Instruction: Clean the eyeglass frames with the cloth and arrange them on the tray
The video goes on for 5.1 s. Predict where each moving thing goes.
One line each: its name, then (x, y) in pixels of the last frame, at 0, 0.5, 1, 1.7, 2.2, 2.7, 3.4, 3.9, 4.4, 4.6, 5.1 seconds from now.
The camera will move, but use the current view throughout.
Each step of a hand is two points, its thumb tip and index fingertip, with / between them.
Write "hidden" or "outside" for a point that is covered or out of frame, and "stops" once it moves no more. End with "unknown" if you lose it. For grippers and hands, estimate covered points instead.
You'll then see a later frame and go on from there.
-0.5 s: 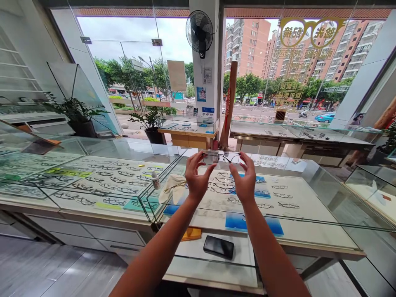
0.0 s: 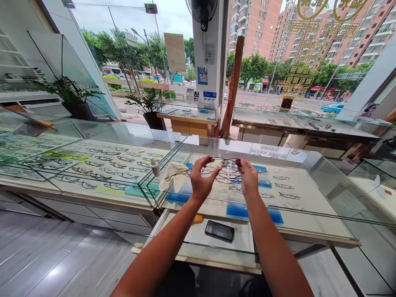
thin dark-rimmed eyeglasses: (224, 163) (223, 166) (228, 174) (224, 169) (217, 154) (211, 158) (205, 162) stops
left hand: (221, 168)/(210, 156) (219, 167)/(211, 155) (221, 175)/(221, 161) (223, 171)/(220, 172) (213, 159)/(212, 160) unknown
right hand: (242, 160)/(239, 159) (242, 159)/(238, 162) (227, 171)/(229, 175) (225, 168)/(226, 173) (238, 164)/(241, 178) (234, 165)/(236, 178) (233, 170)/(238, 185) (235, 179)/(231, 197) (220, 190)/(218, 207) (222, 185)/(222, 199) (236, 164)/(233, 167)

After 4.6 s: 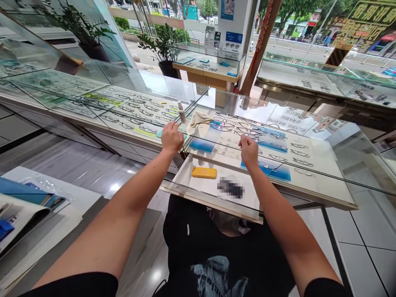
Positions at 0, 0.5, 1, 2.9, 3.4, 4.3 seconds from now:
thin metal-framed eyeglasses: hidden (249, 121) (248, 115) (234, 125) (238, 127) hidden
left hand: (183, 134)/(181, 124) (187, 140)/(178, 123) (188, 139)/(178, 124) (185, 139)/(174, 120) (186, 136)/(172, 122) (186, 138)/(177, 124)
right hand: (244, 132)/(241, 146) (256, 120)/(253, 123) (252, 117)/(251, 120) (230, 129)/(234, 124) (217, 141)/(221, 135) (246, 126)/(247, 130)

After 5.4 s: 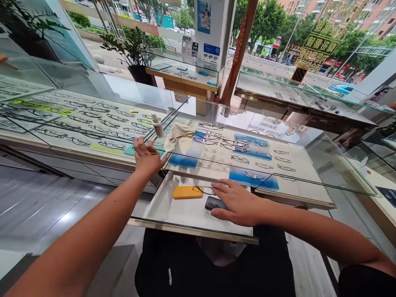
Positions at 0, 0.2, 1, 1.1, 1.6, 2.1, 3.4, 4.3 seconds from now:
dark-framed eyeglasses: (207, 191) (212, 178) (217, 150) (217, 149) hidden hidden hidden hidden
dark-framed eyeglasses: (235, 143) (235, 143) (235, 143) (235, 143) (235, 143) (235, 144) (215, 171) (212, 149)
right hand: (209, 216)/(209, 192) (206, 193)/(210, 177) (213, 155)/(216, 146) (214, 154)/(216, 147) (204, 191)/(206, 189) (232, 149)/(236, 146) (208, 183)/(216, 172) (210, 153)/(215, 149)

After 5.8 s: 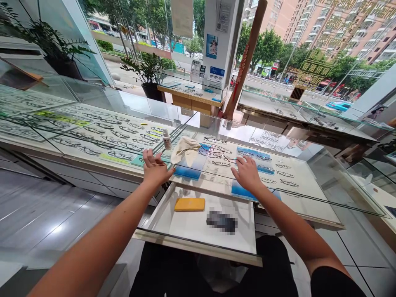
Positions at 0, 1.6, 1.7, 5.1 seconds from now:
dark thin-framed eyeglasses: (235, 163) (218, 174) stops
right hand: (233, 168)/(234, 161) (224, 162)/(223, 165) (224, 162)/(223, 165) (219, 165)/(220, 164)

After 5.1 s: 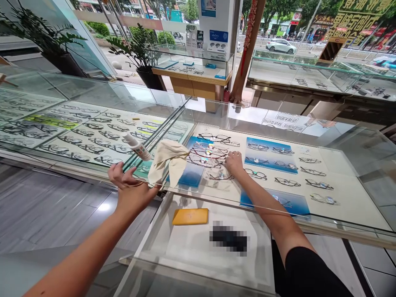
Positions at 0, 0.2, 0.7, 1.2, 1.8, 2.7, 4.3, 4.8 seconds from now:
yellow eyeglass case: (191, 217) (191, 217) (191, 217) (191, 217) (187, 217) (216, 189) (221, 192) (221, 192)
right hand: (225, 164)/(226, 163) (224, 163)/(226, 160) (221, 179)/(223, 177) (222, 176)/(225, 172) (192, 227)/(193, 215) (221, 198)/(221, 184) unknown

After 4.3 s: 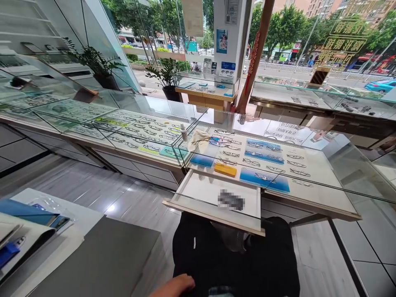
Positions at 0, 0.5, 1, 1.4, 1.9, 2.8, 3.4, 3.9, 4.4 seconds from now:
cream cleaning cloth: (200, 139) (200, 139) (200, 139) (200, 143) (197, 143) (265, 158) (247, 142) (209, 131) (188, 125)

